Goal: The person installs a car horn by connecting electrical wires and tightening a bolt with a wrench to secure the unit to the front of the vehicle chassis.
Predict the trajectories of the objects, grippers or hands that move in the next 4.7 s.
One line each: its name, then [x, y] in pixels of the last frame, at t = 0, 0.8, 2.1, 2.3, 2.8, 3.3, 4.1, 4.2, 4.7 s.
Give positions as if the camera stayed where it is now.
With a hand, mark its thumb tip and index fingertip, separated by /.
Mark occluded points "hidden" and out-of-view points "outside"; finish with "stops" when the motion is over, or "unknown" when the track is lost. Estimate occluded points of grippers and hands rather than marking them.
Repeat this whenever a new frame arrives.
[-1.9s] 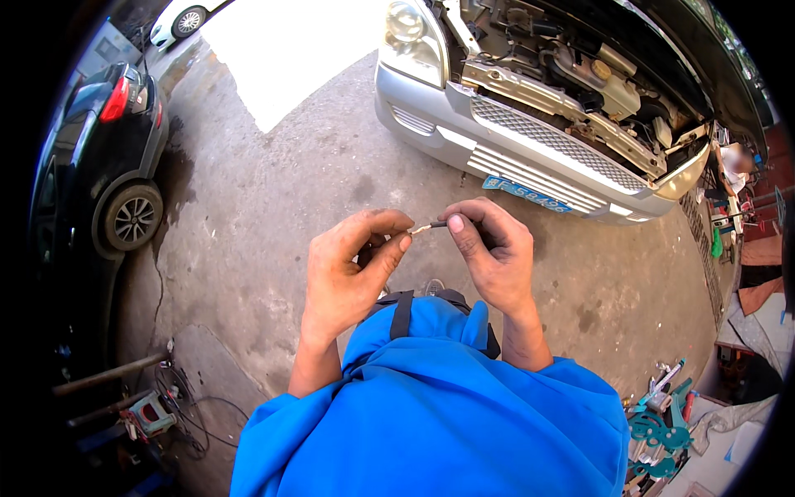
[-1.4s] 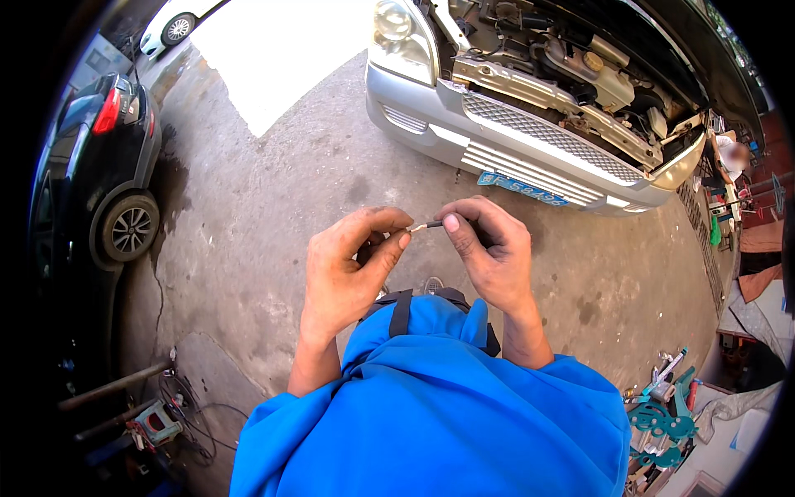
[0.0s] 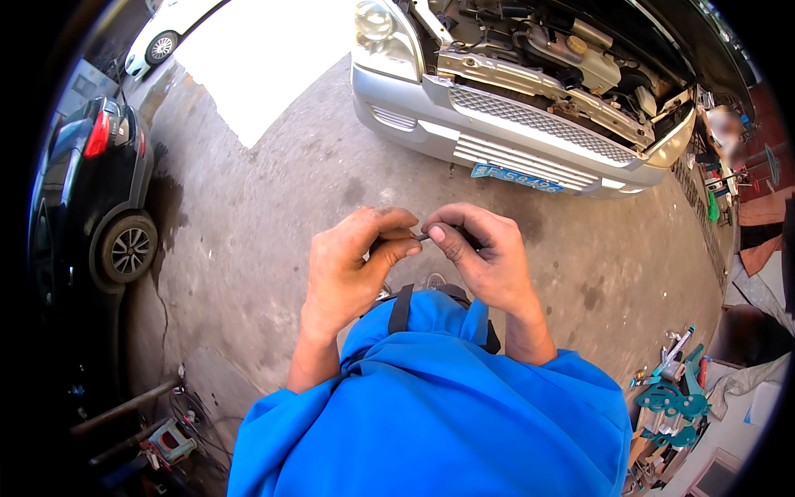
small metal wire terminal: hidden [392, 249] [371, 220] [381, 209] [410, 176] [432, 154] [439, 91] [440, 86] [448, 90]
black heat-shrink tube: [422, 237] [403, 247] [352, 232] [362, 236] [413, 185] [445, 155] hidden hidden hidden
left hand: [413, 246]/[409, 221] [393, 258]/[391, 243] [334, 243]/[343, 258] [348, 242]/[356, 254] [391, 231]/[396, 239] [422, 157]/[424, 162] [438, 87]/[439, 93] [435, 86]/[436, 92] [442, 89]/[442, 93]
right hand: [431, 234]/[431, 224] [412, 241]/[411, 236] [379, 224]/[379, 215] [376, 228]/[379, 221] [402, 227]/[406, 226] [446, 147]/[444, 155] [449, 100]/[454, 107] [448, 99]/[453, 105] [459, 103]/[461, 106]

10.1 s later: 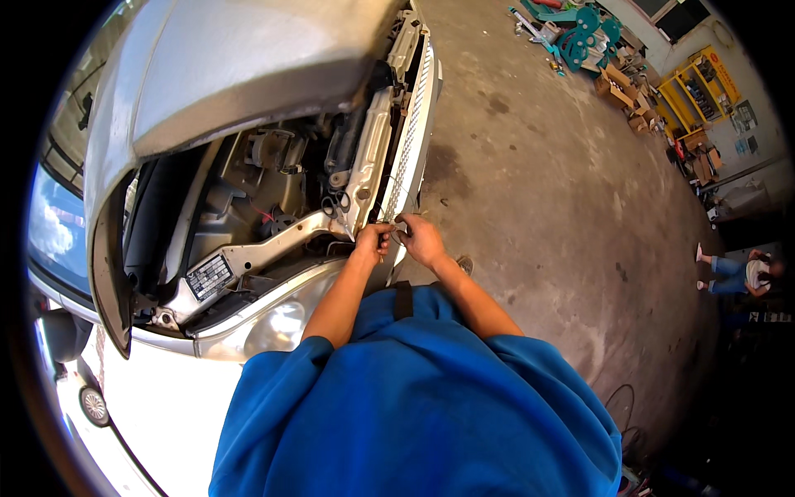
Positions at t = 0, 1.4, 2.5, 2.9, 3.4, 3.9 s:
right hand: [402, 232]/[401, 222] [399, 228]/[399, 229] [421, 221]/[418, 232] [406, 229]/[409, 225] [399, 228]/[401, 226] [396, 232]/[399, 235]

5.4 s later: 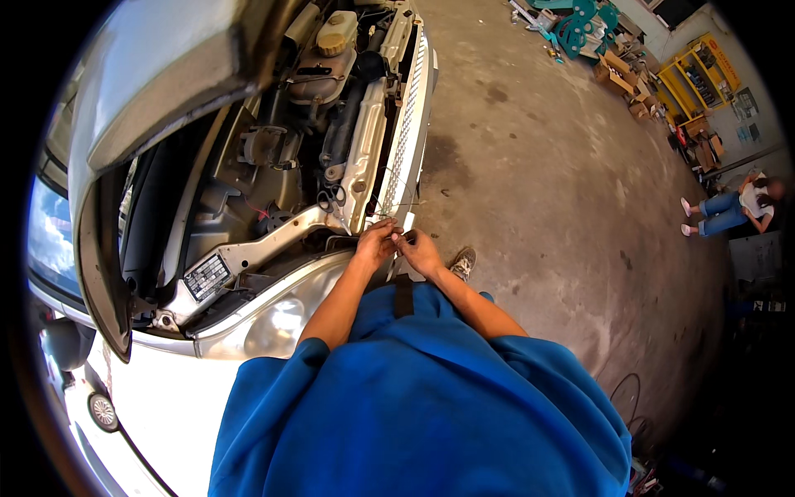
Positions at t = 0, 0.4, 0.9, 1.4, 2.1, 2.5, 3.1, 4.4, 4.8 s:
right hand: [398, 236]/[403, 239] [404, 237]/[407, 237] [410, 244]/[412, 240] [414, 235]/[417, 232] [408, 235]/[411, 231] [410, 233]/[410, 228] [411, 228]/[412, 223] [405, 235]/[409, 232] [405, 234]/[409, 233]

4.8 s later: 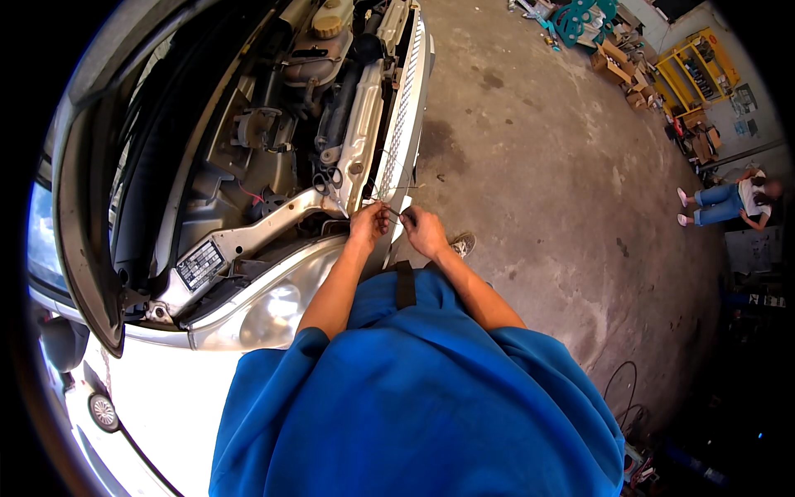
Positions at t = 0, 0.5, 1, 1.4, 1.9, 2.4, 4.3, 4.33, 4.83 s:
black heat-shrink tube: [395, 212] [394, 214] [384, 214] [379, 214] [384, 219] [390, 222] hidden hidden hidden
thin black wire: [378, 201] hidden hidden hidden [367, 206] [374, 208] stops
left hand: [379, 201]/[387, 206] [379, 203]/[382, 206] [370, 205]/[372, 207] [362, 208]/[367, 211] [363, 203]/[370, 207] [376, 209]/[380, 209] [381, 226]/[387, 228] [382, 226]/[388, 228] [376, 217]/[388, 213]
right hand: [403, 217]/[407, 217] [397, 217]/[401, 216] [387, 214]/[389, 217] [380, 216]/[381, 221] [392, 221]/[394, 222] [396, 223]/[399, 224] [399, 187]/[398, 187] [399, 187]/[398, 187] [381, 217]/[377, 208]

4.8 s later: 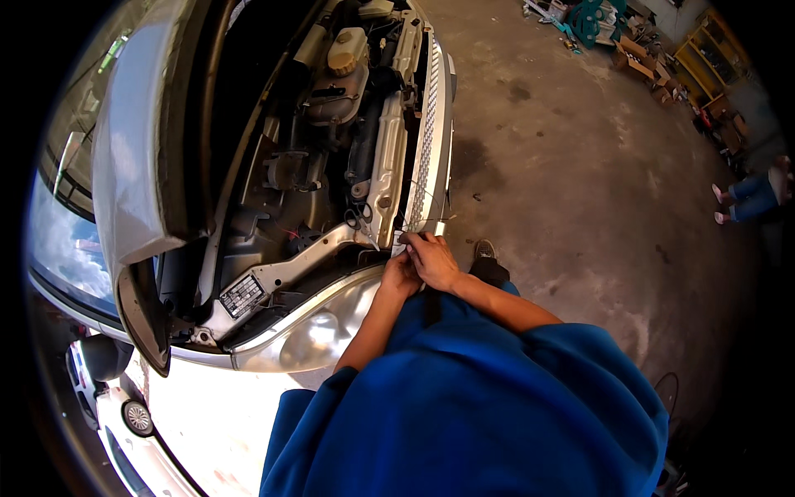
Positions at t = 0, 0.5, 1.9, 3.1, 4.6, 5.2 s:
yellow lighter: hidden hidden hidden [451, 249] [419, 262] [420, 253]
left hand: [410, 246]/[421, 241] [412, 245]/[418, 251] [416, 248]/[420, 258] [419, 258]/[425, 267] [410, 267]/[414, 282] [409, 267]/[414, 282]
right hand: [412, 247]/[408, 239] [374, 195]/[375, 185] [271, 86]/[291, 53] [444, 255]/[446, 247] [413, 268]/[423, 260] [413, 262]/[424, 255]

